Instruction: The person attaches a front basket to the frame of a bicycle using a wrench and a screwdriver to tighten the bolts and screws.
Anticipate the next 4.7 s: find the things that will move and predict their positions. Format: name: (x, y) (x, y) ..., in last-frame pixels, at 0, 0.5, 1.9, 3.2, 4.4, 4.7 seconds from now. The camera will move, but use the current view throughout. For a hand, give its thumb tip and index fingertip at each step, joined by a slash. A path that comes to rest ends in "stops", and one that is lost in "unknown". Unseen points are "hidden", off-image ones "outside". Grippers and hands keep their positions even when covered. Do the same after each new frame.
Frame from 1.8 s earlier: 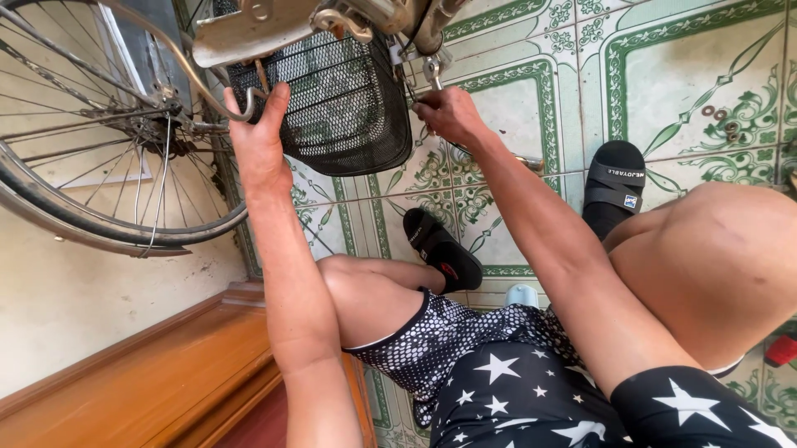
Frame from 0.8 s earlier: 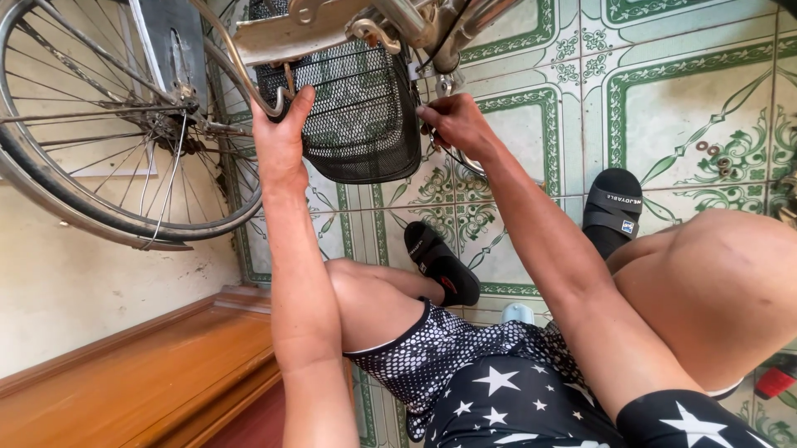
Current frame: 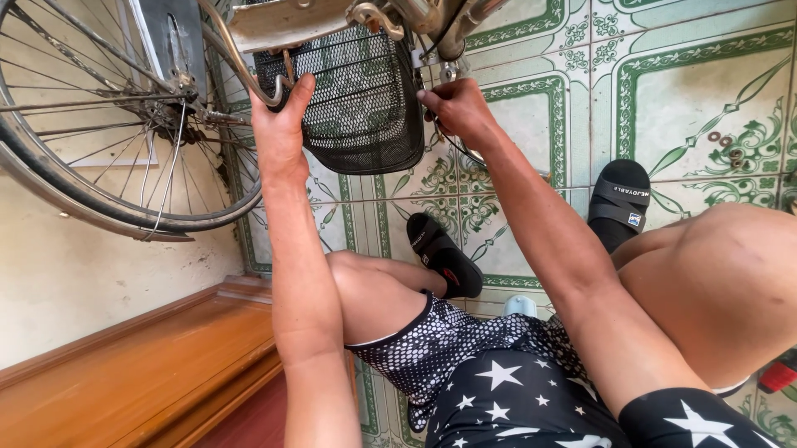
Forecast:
right hand: (421, 93)/(423, 104) (422, 93)/(424, 98) (421, 94)/(421, 103) (424, 95)/(424, 86) (417, 103)/(418, 112) (420, 103)/(420, 109)

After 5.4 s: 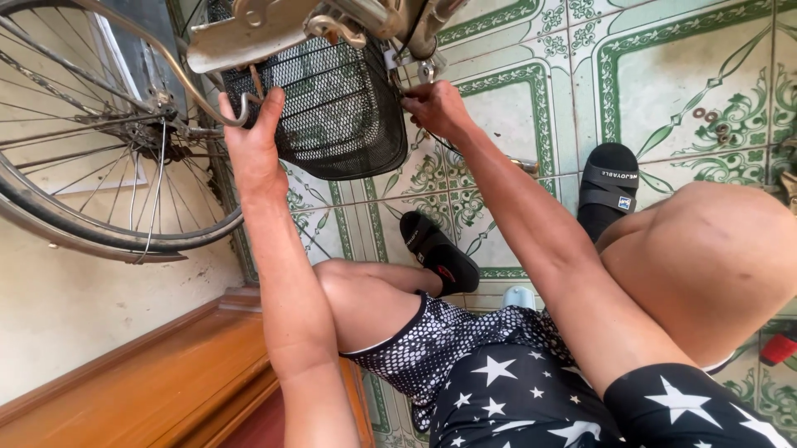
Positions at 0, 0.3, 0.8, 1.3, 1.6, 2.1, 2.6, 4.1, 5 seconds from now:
black wire mesh basket: (335, 108) (335, 110) (336, 108) (333, 109) (332, 114) (332, 114) (334, 113) (330, 116) (351, 117)
small metal wrench: (415, 116) (413, 120) (413, 119) (412, 121) (411, 122) (414, 122) (414, 122) (450, 137) (514, 65)
left hand: (279, 96)/(240, 73) (278, 95)/(254, 84) (283, 95)/(254, 73) (281, 95)/(255, 77) (281, 97)/(259, 83) (280, 98)/(257, 79) (280, 100)/(247, 76) (278, 99)/(241, 71) (303, 80)/(291, 75)
right hand: (405, 102)/(406, 96) (408, 107)/(408, 111) (402, 98)/(403, 110) (403, 101)/(403, 106) (401, 103)/(403, 109) (401, 102)/(404, 108) (404, 105)/(402, 100) (455, 144)/(452, 146) (488, 71)/(493, 77)

